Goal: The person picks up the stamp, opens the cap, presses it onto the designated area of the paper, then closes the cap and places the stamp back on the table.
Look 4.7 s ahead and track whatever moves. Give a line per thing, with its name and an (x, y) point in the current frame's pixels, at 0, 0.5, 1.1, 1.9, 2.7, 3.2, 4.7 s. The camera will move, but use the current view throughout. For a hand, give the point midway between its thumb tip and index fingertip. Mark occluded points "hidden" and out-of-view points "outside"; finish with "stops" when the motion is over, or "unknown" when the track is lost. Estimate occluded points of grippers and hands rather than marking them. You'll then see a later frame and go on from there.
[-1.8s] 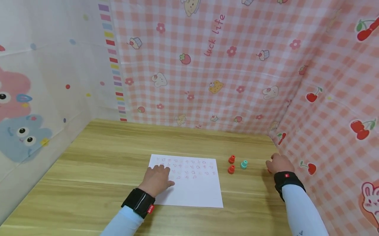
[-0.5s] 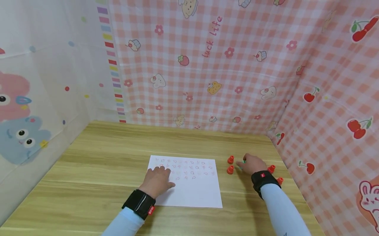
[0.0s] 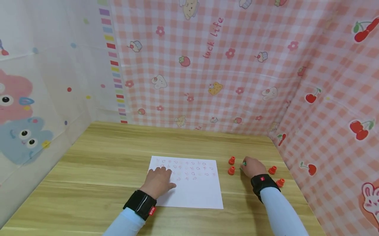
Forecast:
teal stamp: (245, 164) (244, 161) (239, 155) (222, 156) (198, 170) (188, 175) (187, 176)
teal stamp cap: hidden hidden (237, 158) (218, 159) (194, 171) (183, 177) (182, 177)
left hand: (172, 180) (172, 179) (173, 179) (175, 177) (180, 174) (182, 174) (184, 177)
right hand: (239, 163) (240, 160) (235, 153) (218, 153) (195, 167) (185, 172) (184, 173)

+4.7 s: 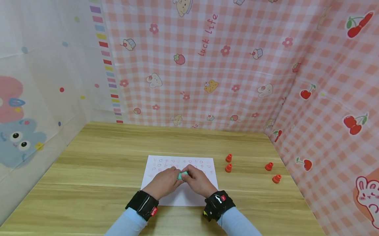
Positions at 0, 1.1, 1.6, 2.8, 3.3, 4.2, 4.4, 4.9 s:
teal stamp: (184, 174) (186, 174) (198, 166) (198, 175) stops
right hand: (181, 172) (184, 169) (196, 162) (196, 174) stops

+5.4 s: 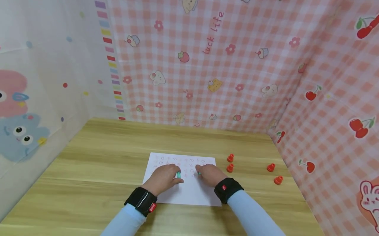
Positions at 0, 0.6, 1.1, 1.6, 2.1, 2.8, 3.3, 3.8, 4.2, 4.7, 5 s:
teal stamp: (199, 174) (199, 174) (200, 172) (202, 162) (194, 168) (188, 171) (187, 172) (186, 171) (198, 165) (218, 156) (235, 151)
teal stamp cap: (179, 175) (179, 175) (178, 175) (179, 173) (180, 174) (181, 173) (180, 173) (180, 173) (193, 167) (213, 158) (231, 153)
left hand: (181, 176) (181, 176) (179, 176) (181, 175) (182, 175) (183, 175) (182, 175) (183, 174) (177, 172) (170, 176) (170, 176)
right hand: (196, 173) (197, 173) (198, 170) (198, 161) (191, 166) (184, 169) (181, 170) (183, 169) (194, 162) (213, 153) (230, 148)

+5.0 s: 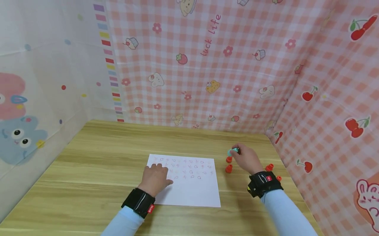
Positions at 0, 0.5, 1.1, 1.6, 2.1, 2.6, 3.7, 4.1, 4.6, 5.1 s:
teal stamp: (234, 151) (260, 155) (264, 169) (262, 172) stops
teal stamp cap: (230, 153) (255, 158) hidden hidden hidden hidden (263, 175) stops
right hand: (229, 148) (253, 153) (261, 166) (260, 169) (260, 168) (255, 161) (227, 164) (226, 167) (226, 167) (223, 164)

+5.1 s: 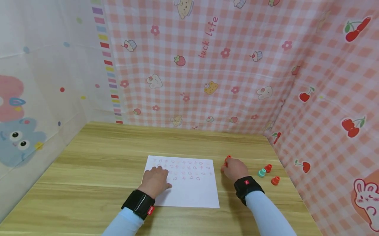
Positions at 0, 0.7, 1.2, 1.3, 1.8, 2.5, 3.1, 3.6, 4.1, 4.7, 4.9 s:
red stamp: (226, 165) (213, 166) (204, 170) (202, 172) (192, 174) (185, 176) (184, 174) (189, 172) (199, 167) (207, 169) (207, 172)
red stamp cap: hidden (210, 168) (200, 172) (197, 173) (187, 176) (180, 179) (178, 178) stops
left hand: (168, 180) (170, 179) (173, 179) (174, 179) (178, 176) (181, 180) (179, 179) (177, 180) stops
right hand: (222, 165) (209, 164) (200, 168) (198, 169) (188, 173) (181, 176) (182, 173) (187, 170) (196, 165) (204, 168) (204, 171)

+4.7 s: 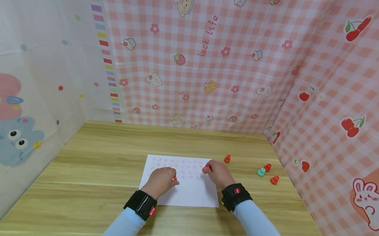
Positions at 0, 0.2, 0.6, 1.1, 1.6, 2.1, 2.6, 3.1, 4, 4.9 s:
red stamp: (207, 168) (206, 171) (204, 175) (204, 176) (203, 176) (203, 175) (203, 175) (203, 176) (203, 175) (206, 164)
right hand: (204, 167) (203, 171) (203, 173) (202, 172) (200, 173) (200, 173) (201, 173) (201, 174) (200, 172) (203, 162)

